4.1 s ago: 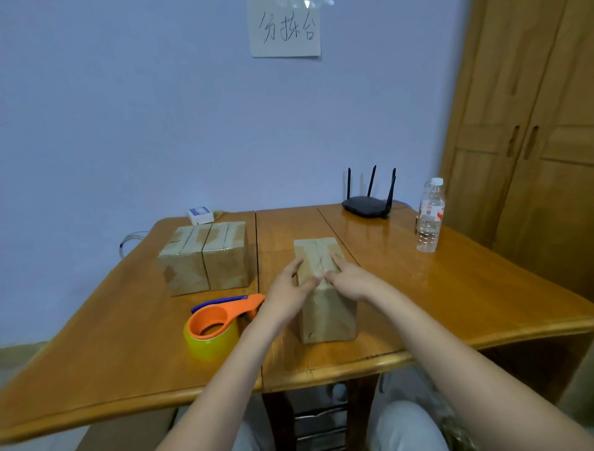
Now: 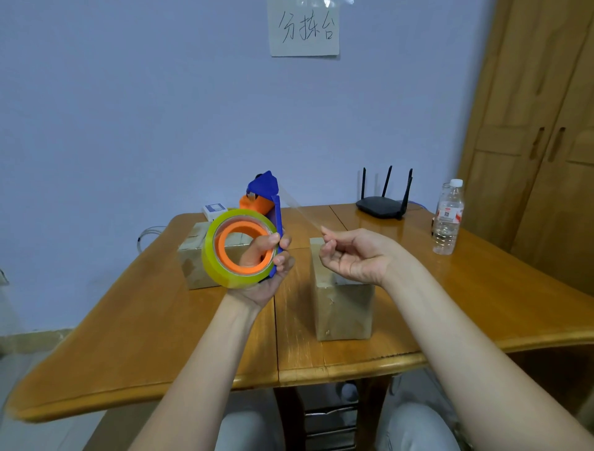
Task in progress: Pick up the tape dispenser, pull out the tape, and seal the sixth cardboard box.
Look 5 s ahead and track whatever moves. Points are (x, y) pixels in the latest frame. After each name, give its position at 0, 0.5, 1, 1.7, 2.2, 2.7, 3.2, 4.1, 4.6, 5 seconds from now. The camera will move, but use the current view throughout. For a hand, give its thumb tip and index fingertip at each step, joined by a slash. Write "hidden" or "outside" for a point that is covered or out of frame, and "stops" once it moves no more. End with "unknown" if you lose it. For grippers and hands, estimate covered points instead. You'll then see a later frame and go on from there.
orange and blue tape dispenser: hidden hidden (242, 303) (258, 322) stops
strip of clear tape: (302, 212) (321, 240) (348, 244) (339, 235) (332, 228) (320, 242) (336, 263) (343, 270) (341, 274) (343, 276)
right hand: (319, 236)/(317, 234) (348, 256)/(342, 253) (363, 229)/(354, 215) (333, 218)/(320, 215) (336, 215)/(330, 204) (323, 242)/(322, 220) (348, 255)/(345, 245) (375, 265)/(376, 253) (376, 273)/(379, 269) (377, 269)/(380, 264)

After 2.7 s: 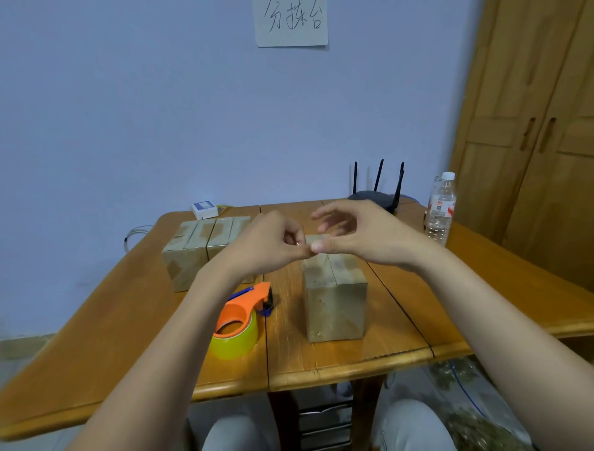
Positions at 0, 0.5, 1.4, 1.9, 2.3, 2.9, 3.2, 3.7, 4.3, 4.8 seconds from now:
strip of clear tape: (308, 242) (325, 264) (333, 270) (332, 274) (333, 276) (337, 274) (335, 271) (338, 269) (334, 261) (337, 275)
left hand: (319, 246)/(301, 255) (324, 273)/(313, 271) (300, 274)/(300, 271) (298, 278)/(299, 279) (295, 270)/(297, 270) (301, 278)/(316, 276) (306, 274)/(322, 272) (304, 274)/(322, 271) (300, 259)/(292, 243) (304, 276)/(296, 263)
right hand: (310, 243)/(309, 219) (338, 254)/(335, 244) (367, 263)/(368, 251) (367, 271)/(370, 267) (368, 268)/(371, 262) (371, 268)/(365, 262) (371, 266)/(364, 266) (368, 254)/(364, 260) (371, 249)/(368, 250) (373, 265)/(377, 245)

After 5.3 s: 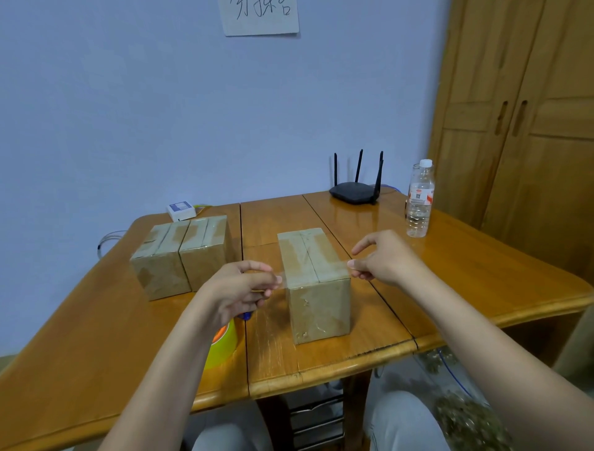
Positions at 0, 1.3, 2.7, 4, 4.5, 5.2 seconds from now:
narrow cardboard box: (316, 285) (316, 285) (316, 285) (315, 285) (315, 286) (319, 260)
left hand: (282, 282)/(274, 269) (284, 294)/(281, 286) (301, 289)/(308, 277) (282, 287)/(298, 275) (316, 287)/(312, 258) (297, 271)/(274, 231)
right hand: (349, 262)/(354, 253) (362, 274)/(357, 269) (343, 278)/(347, 263) (340, 289)/(344, 270) (356, 267)/(341, 263) (319, 285)/(325, 227)

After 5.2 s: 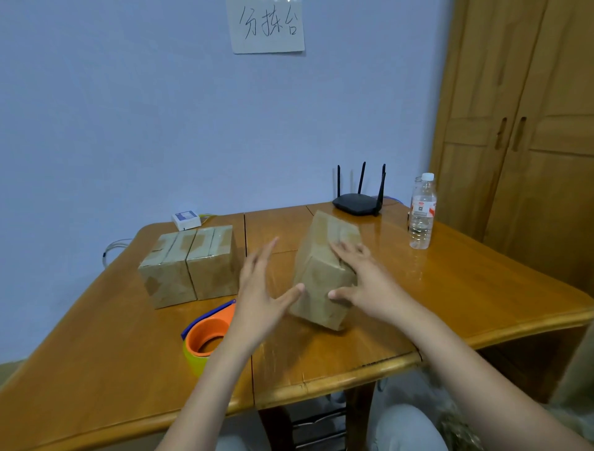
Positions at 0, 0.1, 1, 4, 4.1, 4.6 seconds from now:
narrow cardboard box: (325, 271) (312, 287) stops
orange and blue tape dispenser: (208, 337) (208, 337) (215, 339) (195, 295) (202, 319) (215, 336)
left hand: (303, 281)/(281, 241) (312, 285)/(307, 257) (212, 332)/(217, 285) (194, 305)/(207, 302) (199, 321)/(203, 320) (217, 292)/(212, 283)
right hand: (324, 295)/(330, 238) (317, 312)/(310, 255) (275, 258)/(276, 243) (301, 232)/(301, 229) (308, 229)/(307, 226) (290, 224)/(294, 227)

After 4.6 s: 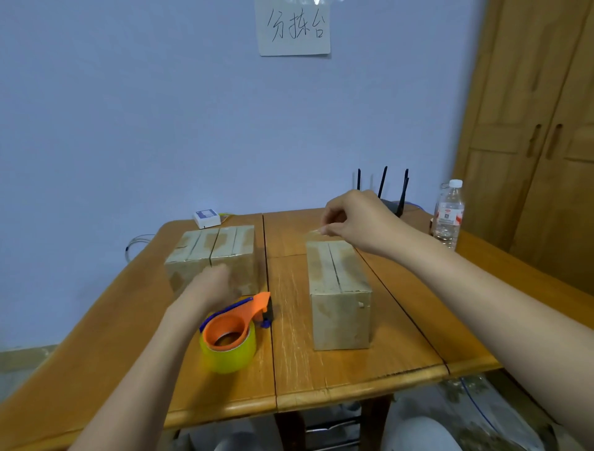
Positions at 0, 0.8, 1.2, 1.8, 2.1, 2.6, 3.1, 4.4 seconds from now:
strip of clear tape: (316, 234) (312, 244) (308, 242) (309, 249) (310, 244) (317, 253) (324, 261) (339, 288)
left hand: (240, 292)/(235, 282) (311, 235)/(309, 238) (298, 237)/(300, 243) (275, 257)/(282, 265) (271, 251)/(278, 252) (275, 248)/(283, 245) (289, 254)/(294, 266) (306, 287)/(296, 272)
right hand: (319, 227)/(323, 230) (310, 235)/(311, 244) (311, 241)/(314, 250) (341, 249)/(343, 254) (350, 242)/(348, 249) (357, 251)/(347, 247) (358, 246)/(353, 255) (373, 285)/(377, 282)

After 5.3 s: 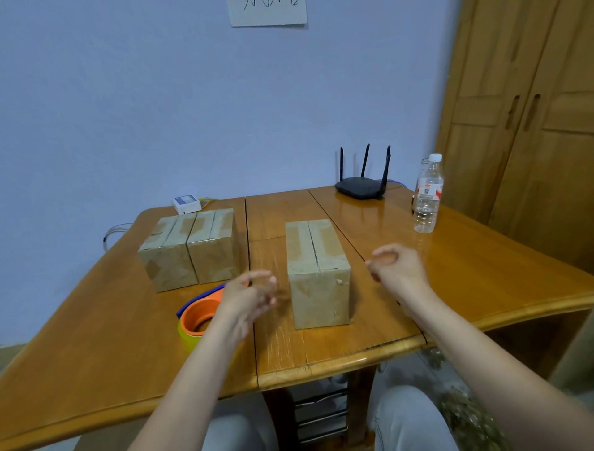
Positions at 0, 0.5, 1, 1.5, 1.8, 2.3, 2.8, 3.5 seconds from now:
narrow cardboard box: (317, 273) (317, 273) (317, 273) (317, 273) (317, 273) (317, 273) (322, 282) (328, 281)
left hand: (275, 280)/(272, 270) (311, 277)/(312, 266) (294, 271)/(305, 264) (293, 278)/(300, 264) (291, 265)/(293, 259) (270, 251)/(282, 274) (303, 262)/(306, 242) (336, 286)/(330, 267)
right hand: (369, 262)/(372, 253) (319, 275)/(313, 263) (338, 261)/(329, 253) (341, 279)/(335, 257) (324, 274)/(325, 255) (345, 248)/(349, 238) (351, 222)/(356, 208) (337, 258)/(333, 248)

